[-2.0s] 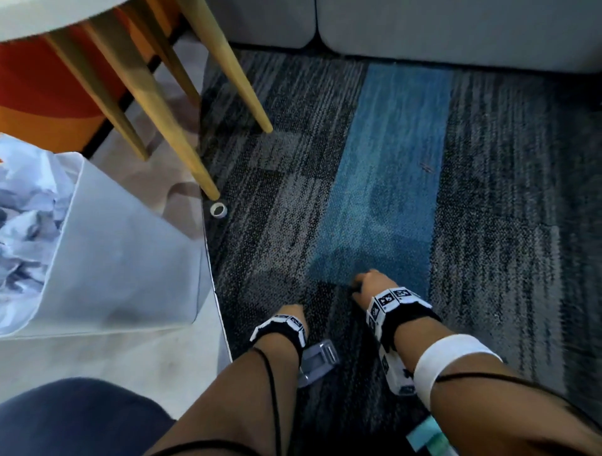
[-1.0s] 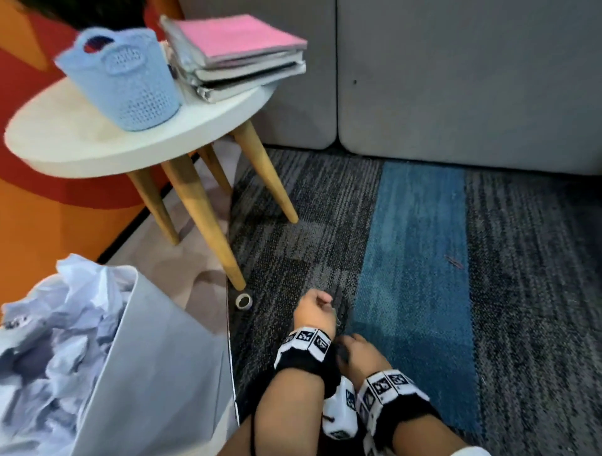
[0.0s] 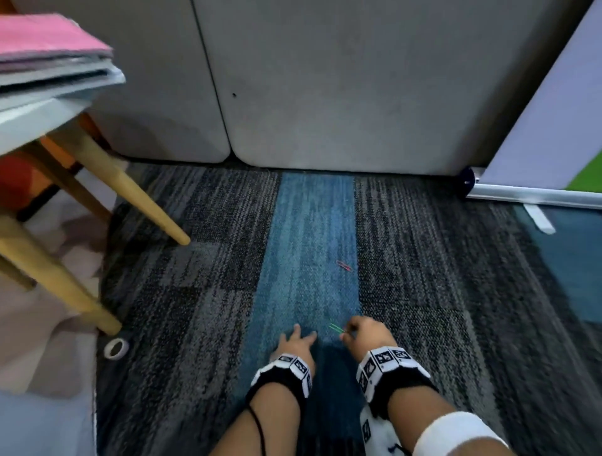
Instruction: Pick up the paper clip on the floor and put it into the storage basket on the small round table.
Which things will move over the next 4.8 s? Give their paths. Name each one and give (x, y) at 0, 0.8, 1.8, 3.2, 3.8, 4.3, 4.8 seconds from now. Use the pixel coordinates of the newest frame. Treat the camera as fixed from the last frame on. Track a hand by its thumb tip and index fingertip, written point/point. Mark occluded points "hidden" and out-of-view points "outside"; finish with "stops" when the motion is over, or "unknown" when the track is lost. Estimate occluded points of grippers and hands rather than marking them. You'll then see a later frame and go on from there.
green paper clip: (336, 328) (334, 280) (337, 317) hidden hidden hidden hidden
left hand: (307, 364)/(314, 332) (313, 357)/(320, 322) (313, 331)/(310, 316) outside outside (208, 303)/(215, 297) (358, 445)/(357, 440)
right hand: (344, 333)/(348, 331) (343, 283)/(344, 282) (346, 328)/(343, 325) outside outside (249, 319)/(240, 316) (376, 447)/(364, 443)

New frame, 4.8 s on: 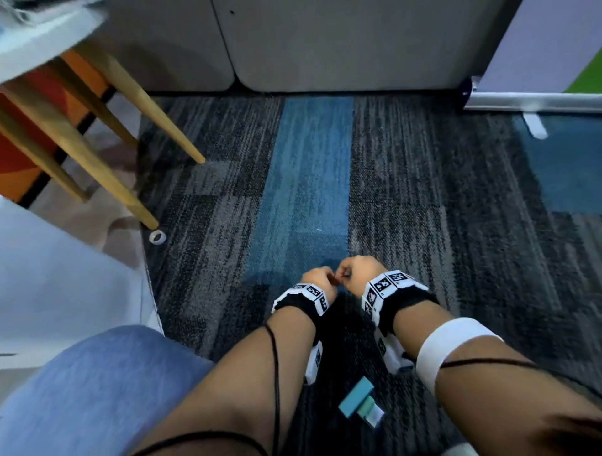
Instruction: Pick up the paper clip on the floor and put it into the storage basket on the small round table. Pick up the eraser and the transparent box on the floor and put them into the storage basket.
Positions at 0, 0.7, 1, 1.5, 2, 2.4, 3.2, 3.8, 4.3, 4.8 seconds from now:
turquoise stick eraser: (356, 397) (357, 408) (353, 369) (348, 312) (304, 230) (202, 132) outside outside outside outside
left hand: (333, 284)/(334, 283) (372, 392)/(364, 356) (366, 381)/(362, 360) (345, 297)/(340, 296) (292, 214)/(284, 220) (185, 112)/(182, 123) outside outside outside (249, 146)/(252, 137)
right hand: (344, 279)/(336, 279) (382, 358)/(376, 355) (380, 351)/(373, 349) (358, 334)/(360, 321) (316, 246)/(322, 236) (222, 154)/(227, 143) outside outside outside (272, 147)/(266, 147)

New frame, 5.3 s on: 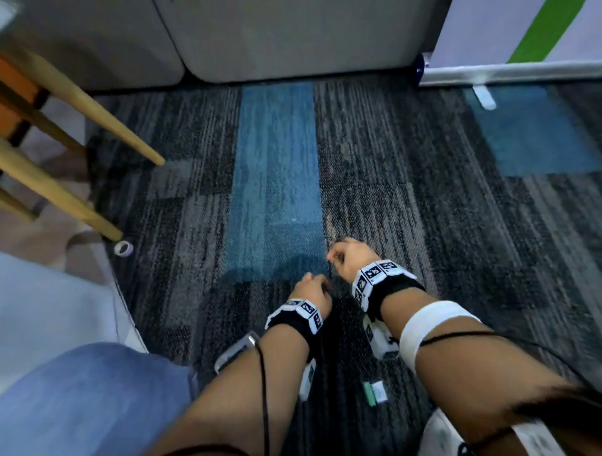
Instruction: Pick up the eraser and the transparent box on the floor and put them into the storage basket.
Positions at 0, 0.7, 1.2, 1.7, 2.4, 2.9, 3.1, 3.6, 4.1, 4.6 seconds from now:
small clear box with green and white label: (375, 393) (361, 348) (352, 317) (238, 245) (204, 238) (187, 222) (169, 206) outside outside hidden
gray translucent tape dispenser: (235, 353) (235, 353) (235, 353) (235, 353) (236, 365) (224, 336) (209, 272) (121, 119) outside outside
left hand: (324, 293)/(328, 289) (387, 410)/(381, 373) (358, 328)/(349, 306) (247, 257)/(237, 241) (221, 246)/(209, 239) (208, 224)/(194, 222) (190, 208)/(176, 207) (43, 97)/(16, 92) outside outside
right hand: (335, 258)/(330, 257) (384, 308)/(373, 299) (354, 290)/(351, 284) (263, 322)/(257, 311) (253, 354)/(240, 338) (231, 340)/(227, 314) (202, 291)/(209, 265) (132, 131)/(129, 103) outside outside

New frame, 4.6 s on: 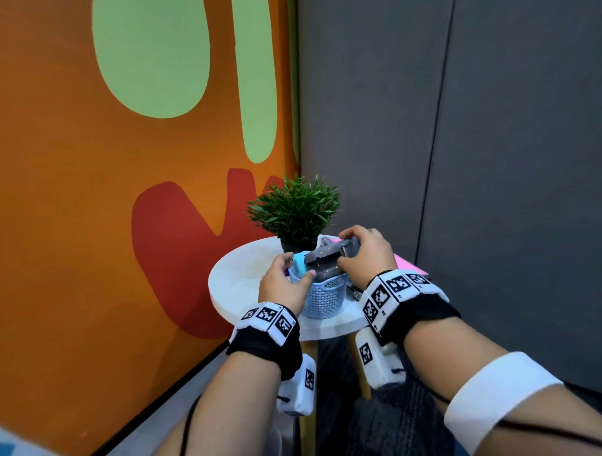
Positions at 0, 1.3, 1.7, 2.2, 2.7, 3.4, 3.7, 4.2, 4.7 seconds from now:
gray translucent tape dispenser: (330, 258) (319, 258) (315, 254) stops
small roll of tape: outside outside outside outside outside outside outside (409, 327) (315, 257)
left hand: (311, 270)/(291, 252) (311, 270)/(297, 261) (380, 347)/(382, 344) outside outside outside outside (417, 322)/(415, 318) (319, 250)/(316, 243)
right hand: (344, 259)/(341, 236) (332, 280)/(325, 268) (396, 369)/(387, 364) outside outside outside outside (441, 434)/(429, 423) (420, 411)/(409, 405)

